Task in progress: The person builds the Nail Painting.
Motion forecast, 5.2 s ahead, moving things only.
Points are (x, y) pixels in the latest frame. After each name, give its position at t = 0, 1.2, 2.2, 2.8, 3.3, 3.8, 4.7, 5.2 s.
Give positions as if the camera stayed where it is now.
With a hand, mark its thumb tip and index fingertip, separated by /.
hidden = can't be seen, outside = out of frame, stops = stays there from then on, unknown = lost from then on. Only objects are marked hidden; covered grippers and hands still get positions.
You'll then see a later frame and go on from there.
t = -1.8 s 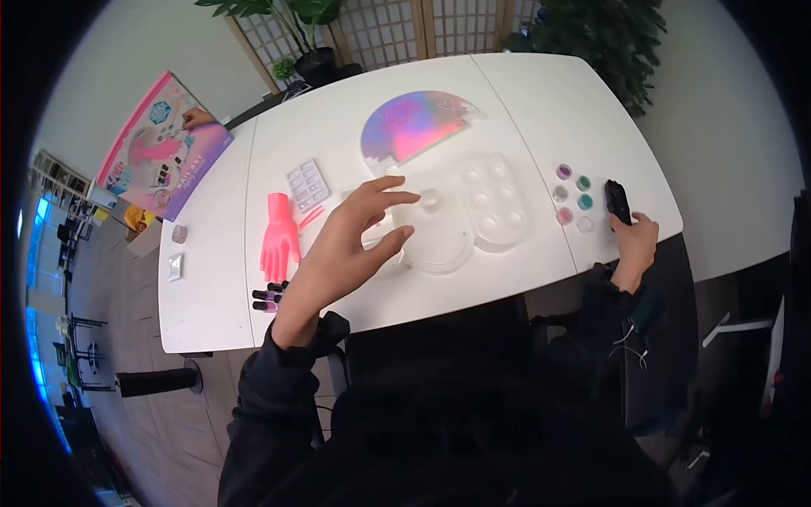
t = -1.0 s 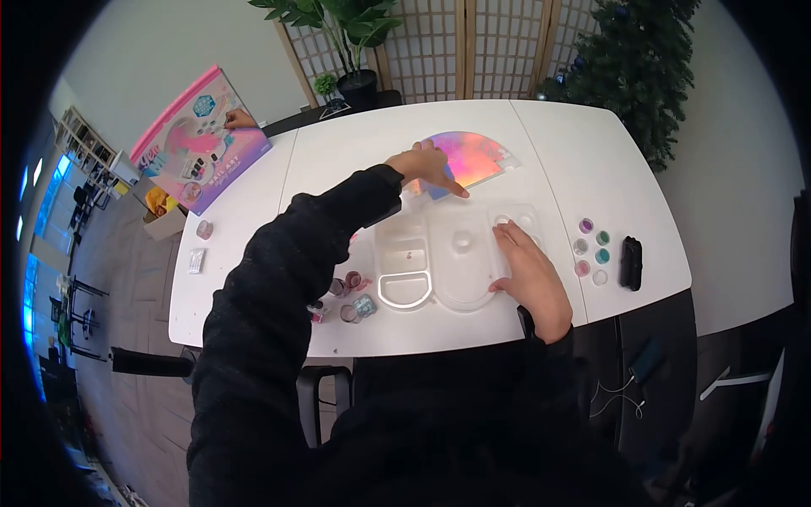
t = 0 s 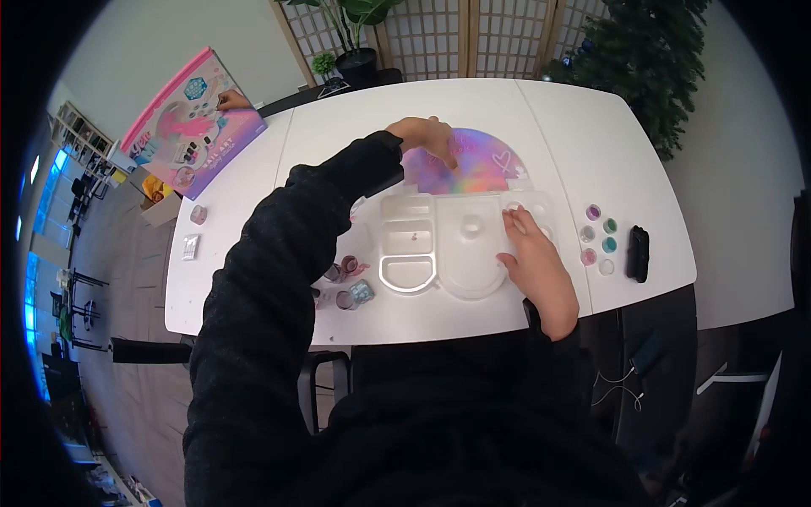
holographic semicircular panel: (461, 162) (461, 140) (468, 160) stops
pink practice hand: (311, 260) (311, 260) (311, 260) (311, 260) (301, 240) (297, 202) (469, 233) (470, 233)
left hand: (449, 180)/(442, 139) (452, 123)/(451, 105) (462, 146)/(466, 130) (460, 164)/(469, 121) (315, 228)/(295, 197) (303, 179)/(296, 169) (460, 202)/(457, 186) (463, 208)/(446, 188)
right hand: (504, 254)/(506, 213) (506, 256)/(502, 215) (493, 243)/(501, 207) (493, 240)/(499, 208) (502, 240)/(503, 205) (501, 239)/(500, 208) (484, 223)/(498, 210) (476, 236)/(486, 206)

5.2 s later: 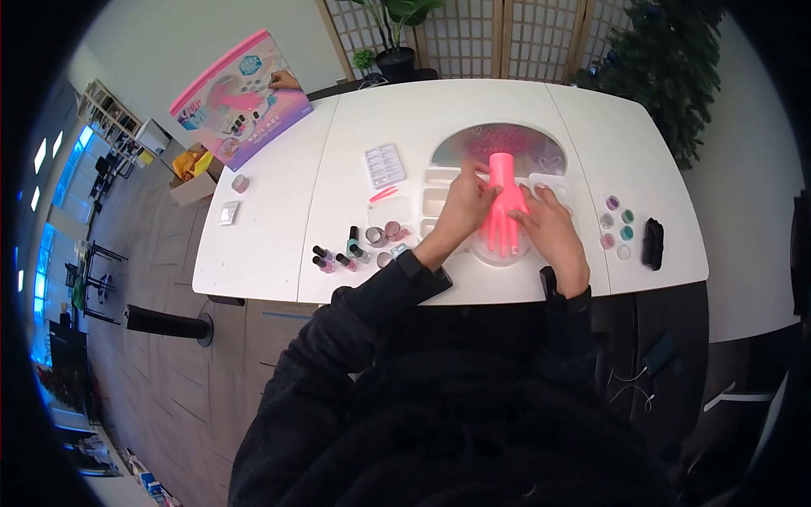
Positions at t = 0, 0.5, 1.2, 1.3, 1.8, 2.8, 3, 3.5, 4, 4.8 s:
compartment box of false nails: (384, 166) (384, 166) (386, 165) (386, 165) (387, 155) (447, 161) stops
pink tweezers: (383, 194) (383, 194) (383, 194) (383, 194) (383, 194) (383, 194) (381, 193) (427, 178) (449, 183) hidden
left hand: (498, 186)/(484, 168) (503, 217)/(503, 177) (380, 171)/(369, 139) (381, 175)/(377, 138) (376, 148)/(384, 116) (417, 174)/(405, 140) (382, 195)/(376, 183) (428, 178)/(430, 170) (441, 183)/(443, 176) (432, 199)/(454, 181)

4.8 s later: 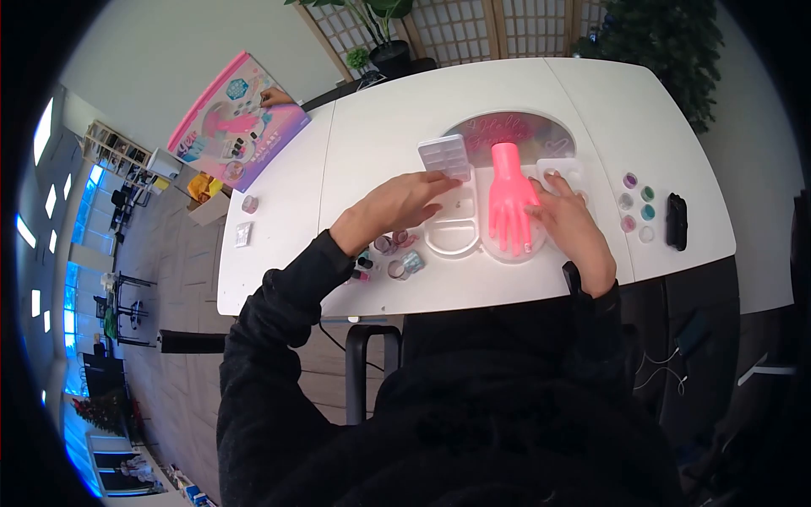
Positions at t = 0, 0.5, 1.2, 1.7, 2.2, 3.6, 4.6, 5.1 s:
compartment box of false nails: (445, 157) (445, 157) (445, 157) (445, 157) (444, 160) (442, 151) (538, 171) (530, 174)
left hand: (437, 201)/(457, 179) (396, 157)/(402, 142) (401, 193)/(395, 173) (381, 205)/(382, 172) (428, 151)/(419, 148) (420, 143)/(417, 139) (455, 196)/(457, 180) (449, 182)/(452, 174)

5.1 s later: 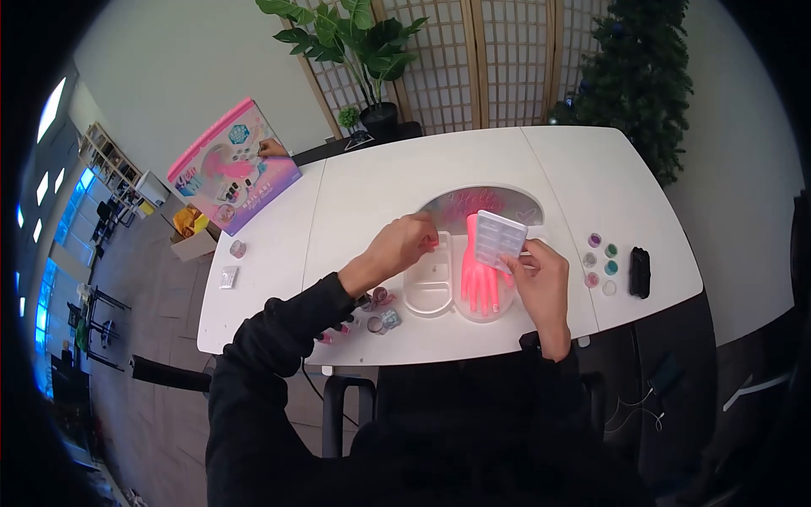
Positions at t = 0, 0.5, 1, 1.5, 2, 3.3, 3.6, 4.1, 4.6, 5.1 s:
compartment box of false nails: (499, 241) (454, 243) (427, 226) stops
pink tweezers: (432, 242) (415, 238) (397, 235) (383, 229) (426, 251) hidden hidden hidden hidden hidden
left hand: (426, 247)/(430, 239) (434, 230)/(433, 225) (414, 214)/(401, 223) (380, 215)/(385, 208) (426, 242)/(429, 235) (382, 234)/(389, 227) (333, 256)/(339, 248) (334, 299)/(340, 282) (337, 309)/(351, 299) (342, 307)/(352, 292)
right hand: (503, 256)/(510, 242) (472, 261)/(474, 233) (483, 284)/(487, 247) unknown

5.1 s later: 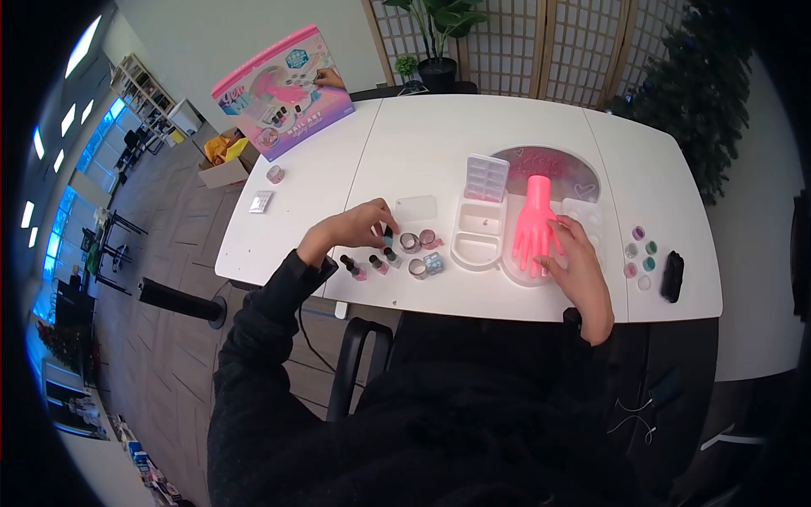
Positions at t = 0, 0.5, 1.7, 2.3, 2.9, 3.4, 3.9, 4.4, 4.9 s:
small jar of purple beads: (409, 241) (407, 235) (474, 225) (473, 226) (473, 226) (473, 226) hidden hidden hidden
small jar of blue beads: (433, 264) (433, 264) (433, 264) (453, 233) (492, 225) stops
small jar of pink beads: (428, 238) (428, 238) hidden hidden hidden (436, 243) (464, 224) (482, 232) (477, 231)
left hand: (382, 246)/(395, 231) (403, 245)/(412, 228) (472, 217)/(478, 200) (452, 240)/(463, 217) (489, 225)/(495, 212) (435, 239)/(440, 228) (465, 226)/(477, 214) (482, 233)/(491, 220) (479, 236)/(479, 223)

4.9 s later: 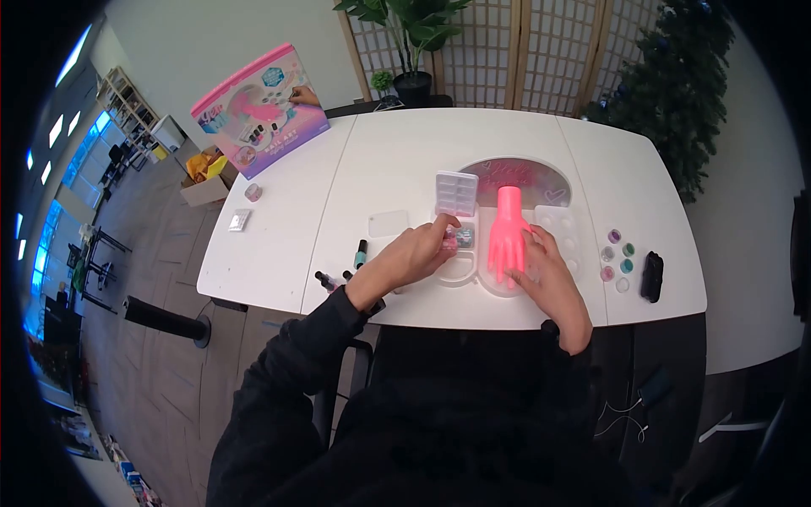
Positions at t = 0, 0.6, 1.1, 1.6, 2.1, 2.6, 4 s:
small jar of pink beads: (449, 243) (445, 262) (444, 256) (447, 246) stops
left hand: (450, 249)/(450, 236) (445, 246)/(447, 241) (445, 261)/(450, 244) (438, 251)/(450, 242) (436, 246)/(450, 231) (448, 243)/(462, 211) (448, 244)/(450, 235)

